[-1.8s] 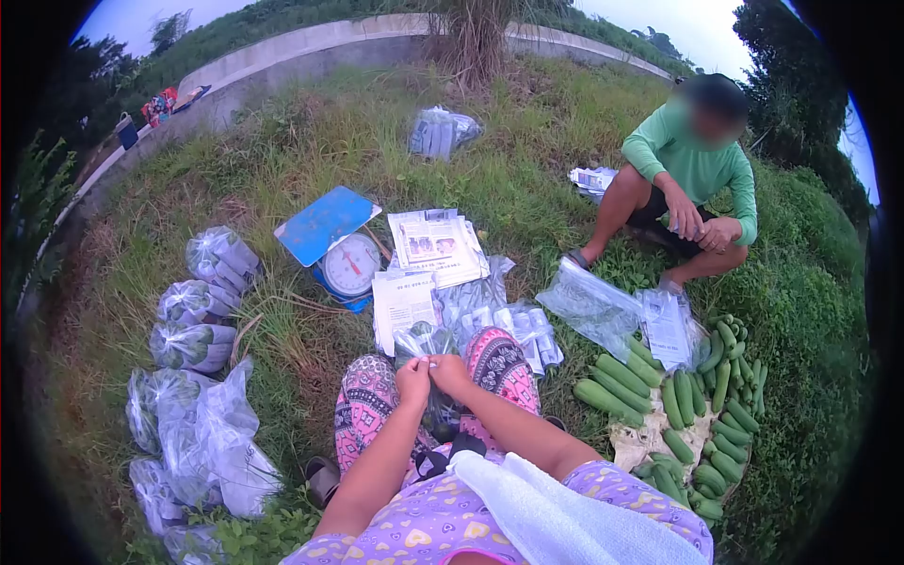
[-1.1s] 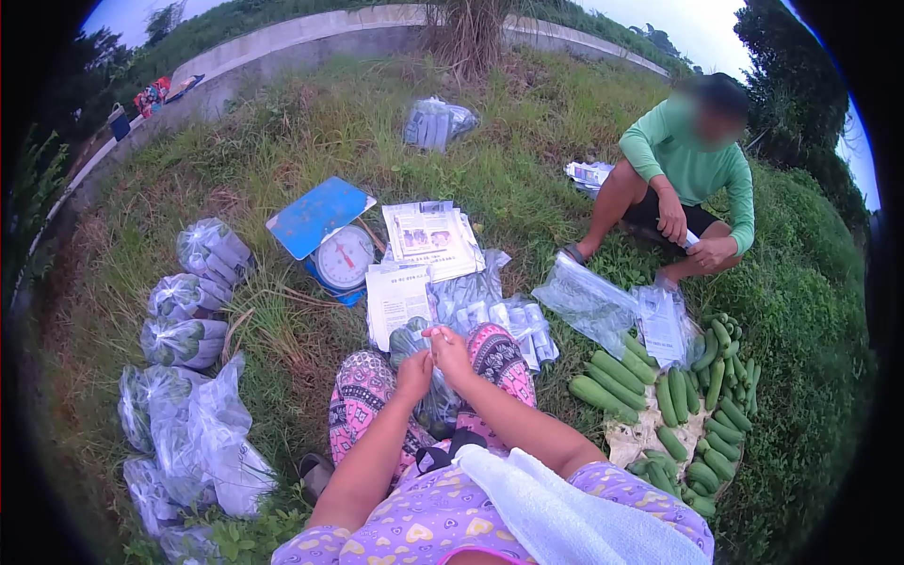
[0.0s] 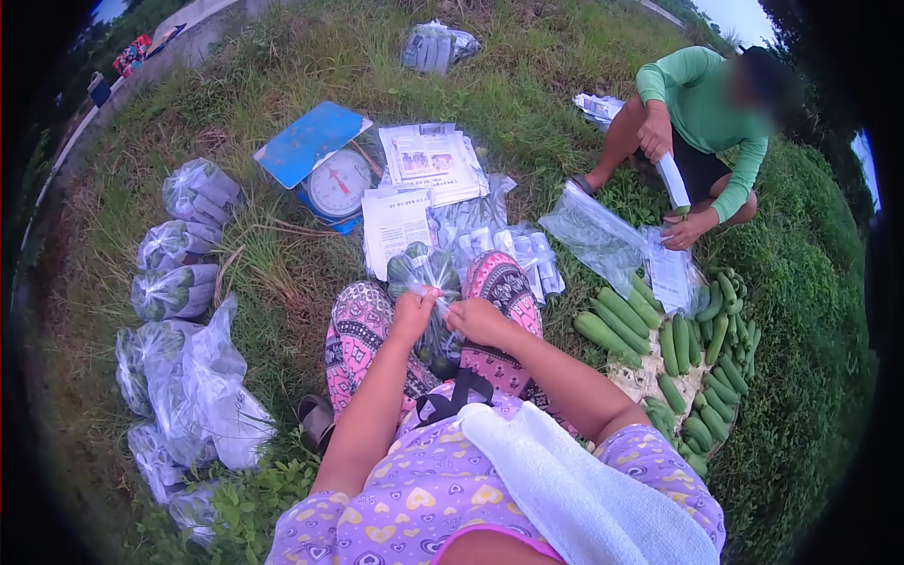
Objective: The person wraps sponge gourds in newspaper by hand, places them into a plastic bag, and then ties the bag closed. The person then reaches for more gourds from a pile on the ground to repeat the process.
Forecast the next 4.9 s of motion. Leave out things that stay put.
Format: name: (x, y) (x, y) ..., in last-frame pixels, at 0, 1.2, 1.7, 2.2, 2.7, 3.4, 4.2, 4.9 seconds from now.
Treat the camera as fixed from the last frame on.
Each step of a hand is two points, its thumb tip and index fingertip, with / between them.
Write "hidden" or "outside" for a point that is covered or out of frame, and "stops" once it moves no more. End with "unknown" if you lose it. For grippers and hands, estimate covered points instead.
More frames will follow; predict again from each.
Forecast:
clear plastic bag full of wrapped gourds: (429, 304) (426, 299) (425, 303) (422, 296) (413, 297) (421, 308) (427, 313) (395, 312)
left hand: (432, 292)/(437, 295) (424, 291)/(417, 283) (421, 283)/(420, 280) (423, 291)/(422, 286) (441, 314)/(438, 315) (443, 321)/(424, 291) (445, 283)/(425, 286) (385, 284)/(377, 294)
right hand: (445, 317)/(455, 327) (430, 290)/(429, 285) (432, 278)/(423, 278) (429, 281)/(424, 280) (428, 282)/(425, 283) (486, 285)/(477, 271) (523, 337)/(510, 319) (487, 320)/(474, 307)

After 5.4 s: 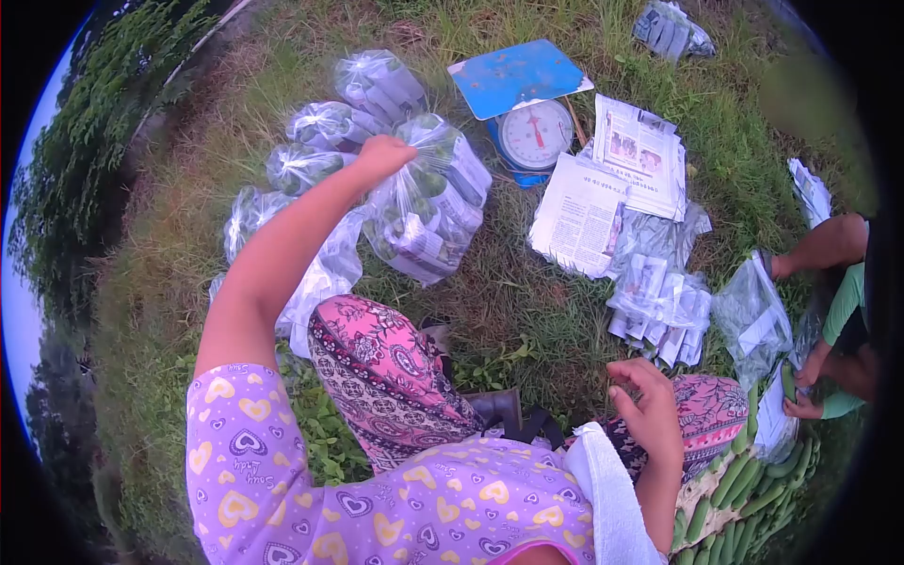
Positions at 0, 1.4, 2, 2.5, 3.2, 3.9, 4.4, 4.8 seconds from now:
clear plastic bag full of wrapped gourds: (427, 201) (395, 169) stops
green sponge gourd: hidden outside outside outside outside (811, 380) (578, 188) (571, 186)
left hand: (411, 152)/(401, 163) (448, 338)/(451, 322) (604, 336)/(600, 320) (607, 314)/(594, 306) (554, 276)/(542, 266) (554, 263)/(558, 246) (543, 256)/(548, 249) (542, 266)/(541, 262)
right hand: (616, 392)/(615, 370) (732, 517)/(746, 508) (667, 522)/(671, 516) outside outside (833, 366)/(826, 353) (573, 230)/(571, 207) (595, 258)/(592, 253)

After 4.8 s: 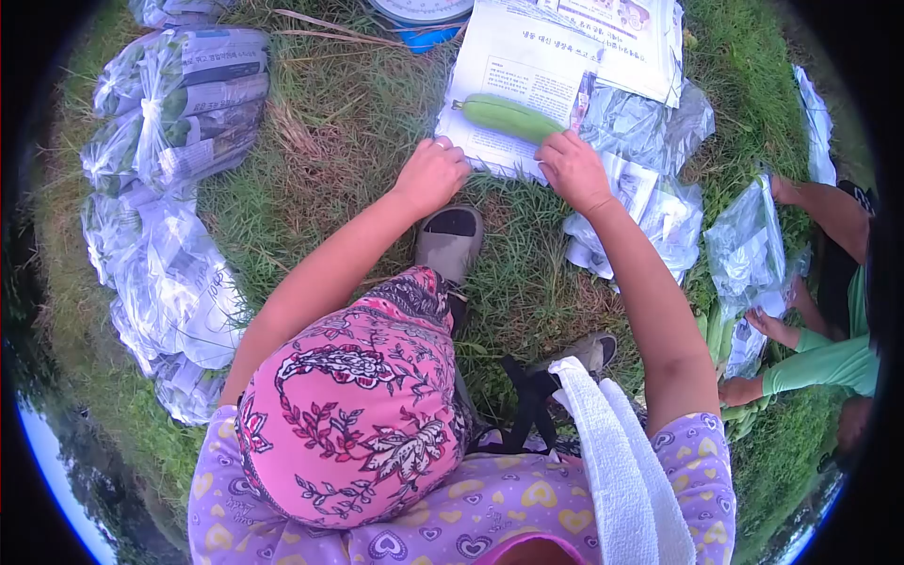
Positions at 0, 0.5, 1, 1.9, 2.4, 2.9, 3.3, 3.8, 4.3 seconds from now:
green sponge gourd: (511, 119) (524, 125) (522, 123) (529, 110) (531, 97) (517, 177) (613, 245) (636, 324) (649, 282)
printed newspaper sheet: (520, 90) (523, 94) (523, 94) (527, 88) (523, 82) (506, 172) (597, 229) (633, 322) (644, 280)
left hand: (461, 180)/(459, 174) (470, 176)/(468, 168) (476, 172)/(474, 159) (489, 102)/(490, 96) (490, 130)/(486, 127) (500, 137)/(513, 133) (635, 233)/(633, 206) (600, 284)/(631, 260) (595, 280)/(632, 253)
right hand: (547, 164)/(542, 158) (576, 172)/(565, 165) (569, 170)/(562, 168) (537, 154)/(532, 141) (524, 109)/(518, 85) (510, 167)/(504, 160) (579, 273)/(638, 226) (626, 334)/(643, 319) (651, 289)/(660, 273)

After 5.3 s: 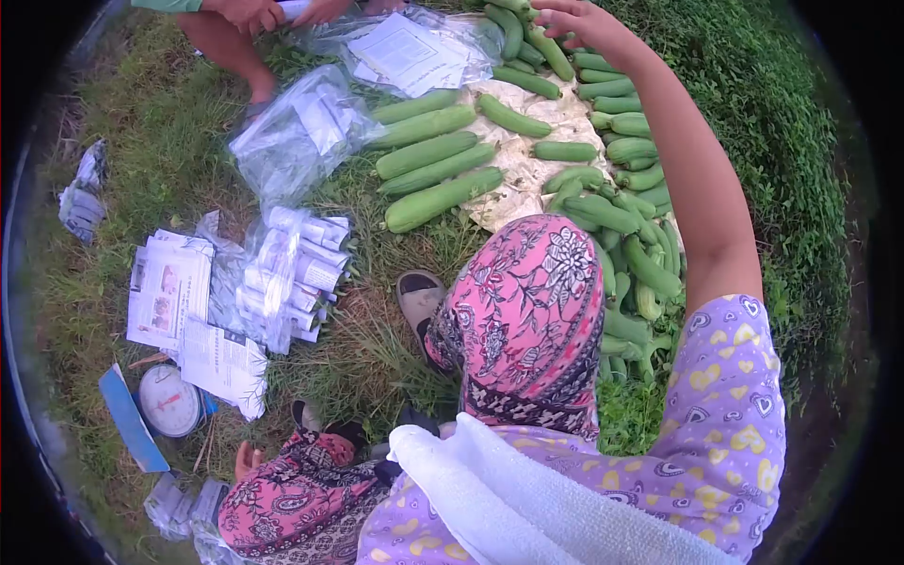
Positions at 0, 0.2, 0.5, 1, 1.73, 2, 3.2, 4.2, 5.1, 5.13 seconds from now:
green sponge gourd: (640, 177) (640, 177) (655, 171) (649, 176) (643, 153) (585, 50) (229, 381) (230, 369) (237, 382) (237, 382)
left hand: (266, 449)/(248, 433) (264, 455)/(255, 449) (252, 455)/(248, 452) (229, 469)/(227, 466) (230, 500)/(234, 487) (235, 461)/(233, 453) (261, 416)/(257, 406) (247, 411)/(248, 412) stops
right hand: (543, 13)/(535, 6) (668, 115)/(663, 117) (630, 161)/(630, 161) (630, 169)/(628, 168) (652, 134)/(669, 136) (660, 39)/(636, 29) (234, 379)/(223, 382) (256, 371)/(255, 371) (255, 371)/(252, 365) (254, 372)/(251, 365)

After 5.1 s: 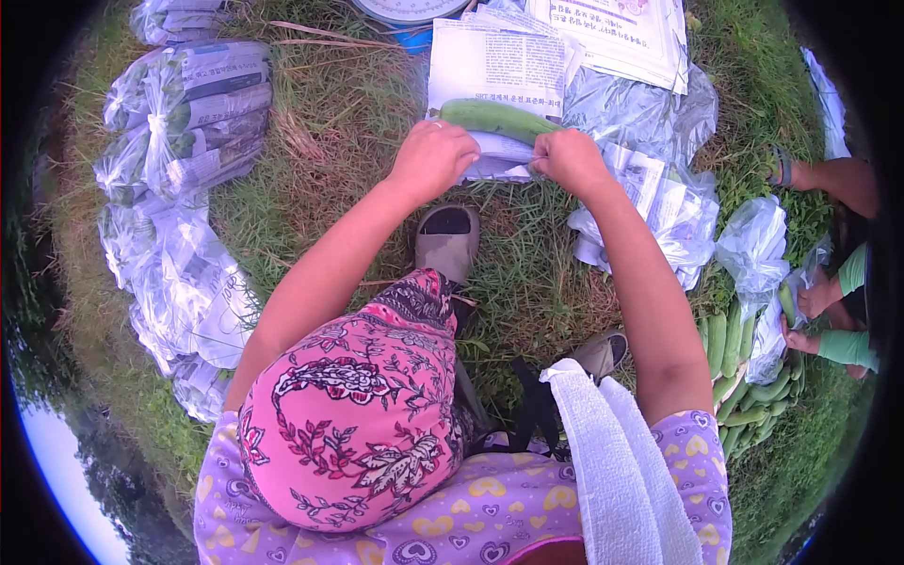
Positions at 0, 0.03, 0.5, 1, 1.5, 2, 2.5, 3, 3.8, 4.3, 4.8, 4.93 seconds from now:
green sponge gourd: (501, 120) (502, 120) (501, 123) (492, 135) (488, 125) (487, 131) (495, 129) (493, 137) (504, 117) (475, 156) (503, 145) (526, 159)
printed newspaper sheet: (497, 90) (497, 91) (498, 91) (500, 90) (498, 91) (498, 93) (502, 91) (501, 89) (502, 86) (475, 155) (502, 143) (525, 157)
left hand: (474, 158)/(472, 150) (473, 158)/(472, 151) (472, 160)/(468, 158) (467, 165)/(465, 163) (467, 161)/(463, 160) (478, 166)/(472, 156) (472, 153)/(467, 151) (469, 147)/(468, 141) (473, 140)/(477, 141) (466, 119)/(481, 116) (519, 120)/(518, 112) (534, 125)/(539, 117)
right hand: (535, 167)/(543, 160) (534, 167)/(544, 160) (532, 144)/(543, 126) (527, 147)/(523, 122) (526, 159)/(525, 152) (530, 166)/(531, 162) (523, 138)/(523, 130) (525, 150)/(519, 129) (492, 129)/(490, 104) (470, 137)/(473, 138) (509, 197)/(543, 164) (515, 208)/(550, 169)

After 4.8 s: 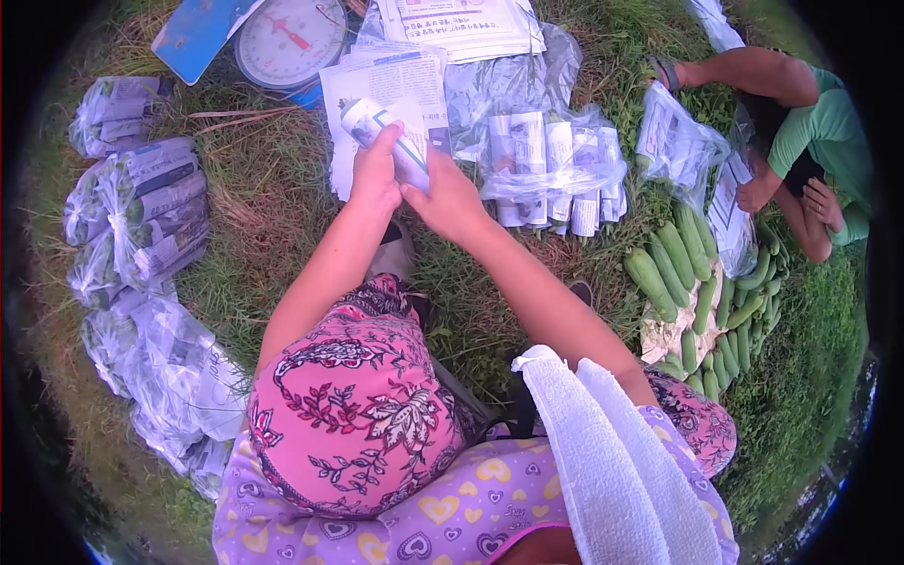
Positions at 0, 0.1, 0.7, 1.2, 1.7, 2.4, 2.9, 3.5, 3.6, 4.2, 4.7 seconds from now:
green sponge gourd: (391, 147) (408, 148) (574, 168) (623, 240) (628, 196) (652, 219) hidden hidden hidden hidden hidden
printed newspaper sheet: (391, 147) (408, 148) (574, 168) (623, 240) (628, 196) (652, 219) hidden hidden hidden hidden hidden
left hand: (397, 123)/(399, 120) (405, 120)/(412, 115) (544, 140)/(522, 129) (584, 199)/(593, 164) (625, 190)/(630, 181) (581, 252)/(611, 226) (618, 263)/(647, 238) (603, 286)/(627, 257) (616, 282)/(641, 252) (561, 198)/(574, 149) (555, 203)/(565, 157)
right hand: (409, 184)/(430, 150) (412, 186)/(432, 149) (567, 218)/(584, 178) (605, 275)/(635, 257) (602, 201)/(626, 185) (734, 413)/(735, 404) (651, 471)/(653, 464) (630, 464)/(634, 457) (624, 460)/(630, 452) (585, 435)/(598, 419) (583, 425)/(603, 412)

